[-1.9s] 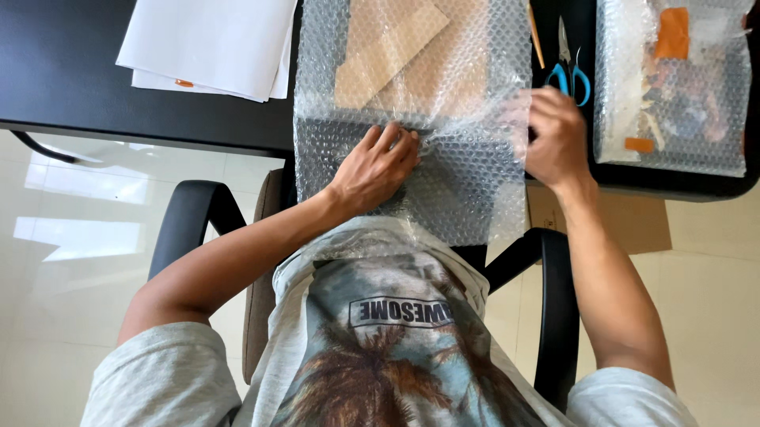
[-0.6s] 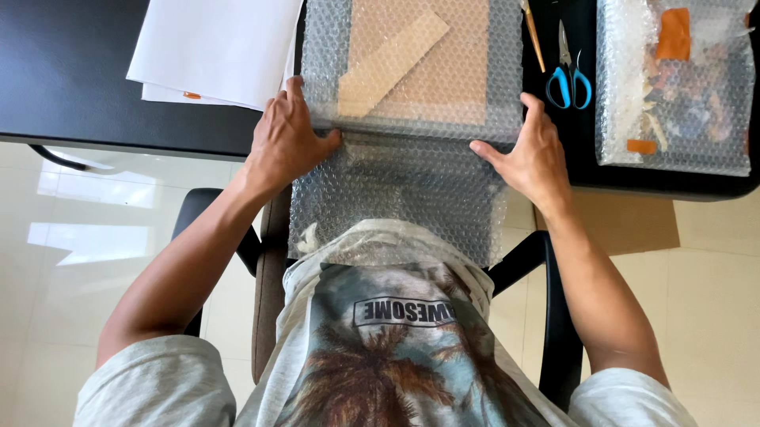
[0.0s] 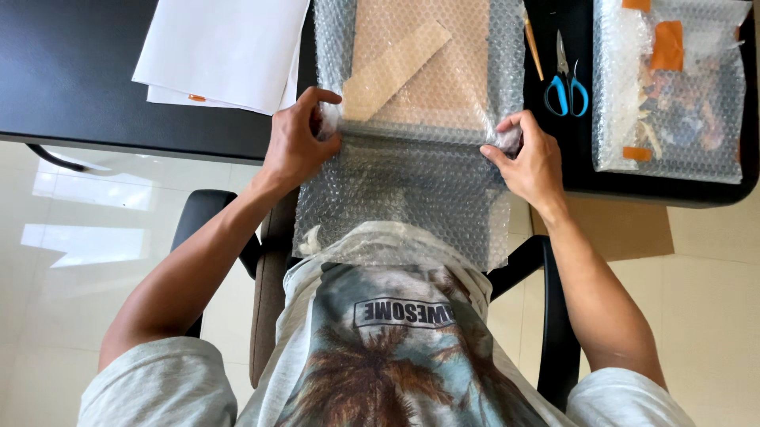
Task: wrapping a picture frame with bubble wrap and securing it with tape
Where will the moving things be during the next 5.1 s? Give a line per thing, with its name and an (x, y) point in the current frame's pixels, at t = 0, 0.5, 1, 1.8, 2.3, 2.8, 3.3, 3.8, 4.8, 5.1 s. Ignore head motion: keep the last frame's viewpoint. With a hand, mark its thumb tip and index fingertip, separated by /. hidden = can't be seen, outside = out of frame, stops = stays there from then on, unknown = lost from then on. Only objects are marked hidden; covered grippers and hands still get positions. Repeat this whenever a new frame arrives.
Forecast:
bubble-wrapped dog picture frame: (416, 77) (420, 48) outside outside outside outside outside outside outside (405, 12)
left hand: (333, 138)/(337, 101) (337, 100)/(309, 51) outside outside outside outside outside outside outside outside
right hand: (483, 149)/(503, 130) (511, 115)/(541, 99) outside outside outside outside outside outside outside outside

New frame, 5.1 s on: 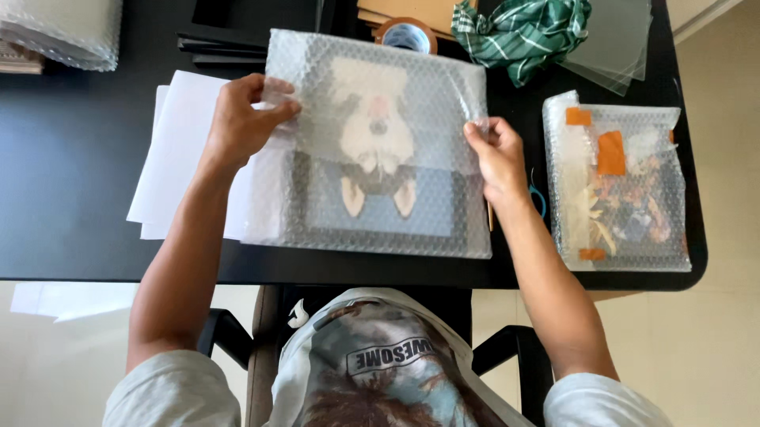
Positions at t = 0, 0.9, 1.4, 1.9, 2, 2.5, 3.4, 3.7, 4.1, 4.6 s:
bubble-wrapped dog picture frame: (374, 148) (388, 170) (390, 168) (389, 164) (387, 163) (387, 168) (387, 165) stops
roll of orange-brown packing tape: (406, 37) (406, 37) (406, 37) (406, 37) (406, 37) (406, 37) (389, 133) (384, 144) (376, 169) (373, 161)
left hand: (297, 104)/(292, 92) (323, 149)/(312, 136) (374, 198)/(380, 168) (376, 178)/(372, 175) (379, 175)/(370, 176) (381, 181)/(372, 181) (375, 184)/(373, 182) (360, 189)/(360, 185) (350, 131)/(356, 110) (365, 175)/(364, 135)
right hand: (467, 125)/(474, 126) (461, 147)/(474, 143) (460, 149)/(479, 125) (405, 176)/(407, 173) (405, 175)/(407, 173) (425, 73)/(437, 73) (406, 131)/(397, 124) (387, 131)/(386, 108) (378, 144)/(374, 125) (376, 143)/(374, 126)

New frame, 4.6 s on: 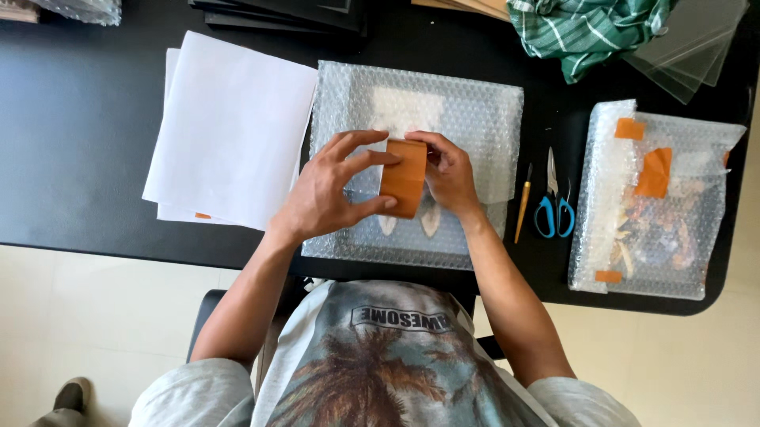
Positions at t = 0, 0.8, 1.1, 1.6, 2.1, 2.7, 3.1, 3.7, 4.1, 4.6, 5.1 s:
left hand: (394, 202)/(398, 160) (390, 199)/(386, 180) (392, 202)/(386, 176) (423, 199)/(411, 185) (422, 198)/(413, 184) (422, 201)/(412, 182) (416, 194)/(411, 182) (404, 182)/(418, 169) (403, 187)/(415, 184) (405, 179)/(417, 176) (401, 185)/(415, 164)

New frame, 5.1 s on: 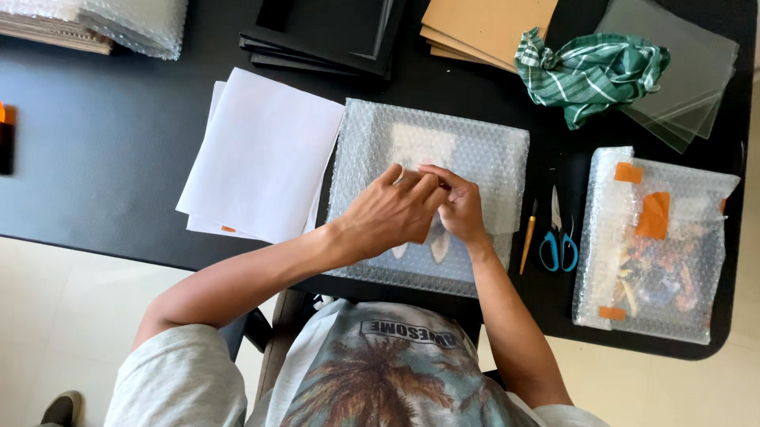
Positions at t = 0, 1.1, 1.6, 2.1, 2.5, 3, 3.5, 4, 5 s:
left hand: (415, 209)/(428, 191) (425, 203)/(431, 198) (422, 214)/(425, 206) (426, 223)/(427, 202) (423, 219)/(428, 205) (423, 224)/(424, 189) (419, 223)/(416, 209) (419, 218)/(420, 209) (416, 225)/(415, 204)
right hand: (433, 187)/(420, 165) (440, 197)/(442, 164) (430, 224)/(440, 207) (432, 220)/(444, 203) (433, 218)/(441, 201) (438, 211)/(440, 210) (434, 216)/(435, 216) (426, 220)/(434, 201) (431, 216)/(434, 211)

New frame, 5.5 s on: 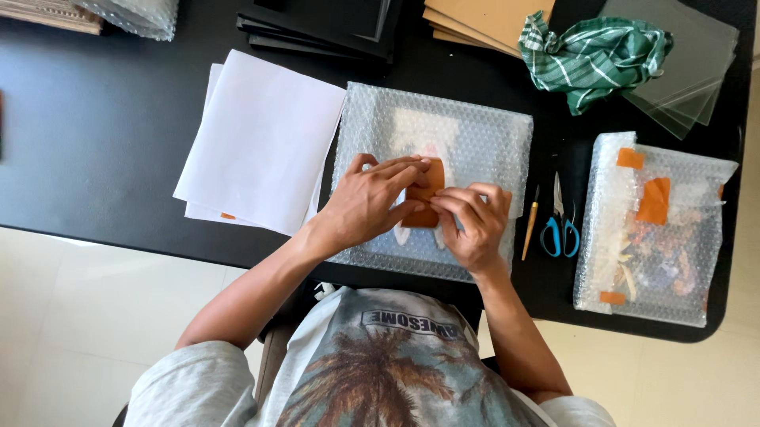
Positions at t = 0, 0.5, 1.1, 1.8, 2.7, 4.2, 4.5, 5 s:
blue-handled scissors: (559, 221) (559, 221) (559, 221) (559, 221) (559, 221) (587, 214) (518, 211) (475, 192)
left hand: (421, 208)/(420, 188) (425, 201)/(422, 196) (421, 198)/(421, 197) (422, 198)/(426, 202) (428, 179)/(426, 183) (427, 178)/(430, 174) (428, 171)/(429, 173) (436, 180)/(437, 180)
right hand: (433, 199)/(432, 199) (433, 198)/(435, 193) (407, 219)/(424, 173) (409, 212)/(423, 167) (410, 201)/(428, 150) (567, 238)/(591, 210) (503, 234)/(526, 190) (480, 228)/(476, 177)

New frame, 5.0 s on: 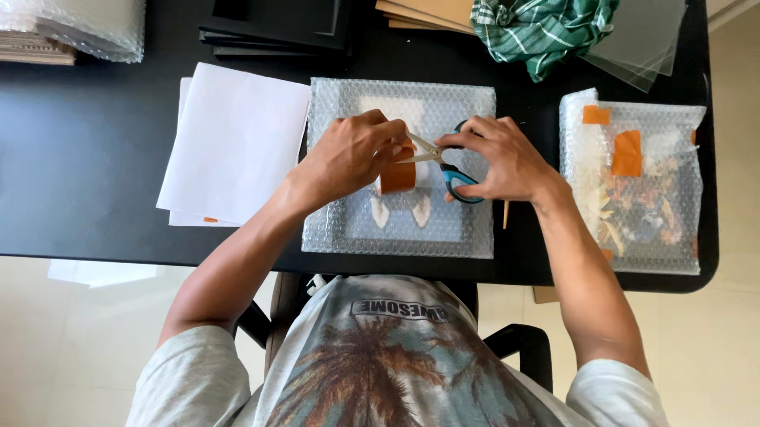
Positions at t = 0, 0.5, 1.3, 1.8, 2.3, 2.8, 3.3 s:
blue-handled scissors: (439, 158) (432, 157) (437, 152) (431, 157) (498, 152) (544, 171) (530, 169)
right hand: (450, 194)/(438, 144) (443, 188)/(428, 144) (445, 165)/(434, 141) (430, 181)/(425, 144) (488, 180)/(503, 135) (539, 188)/(555, 184) (411, 162)/(420, 135)

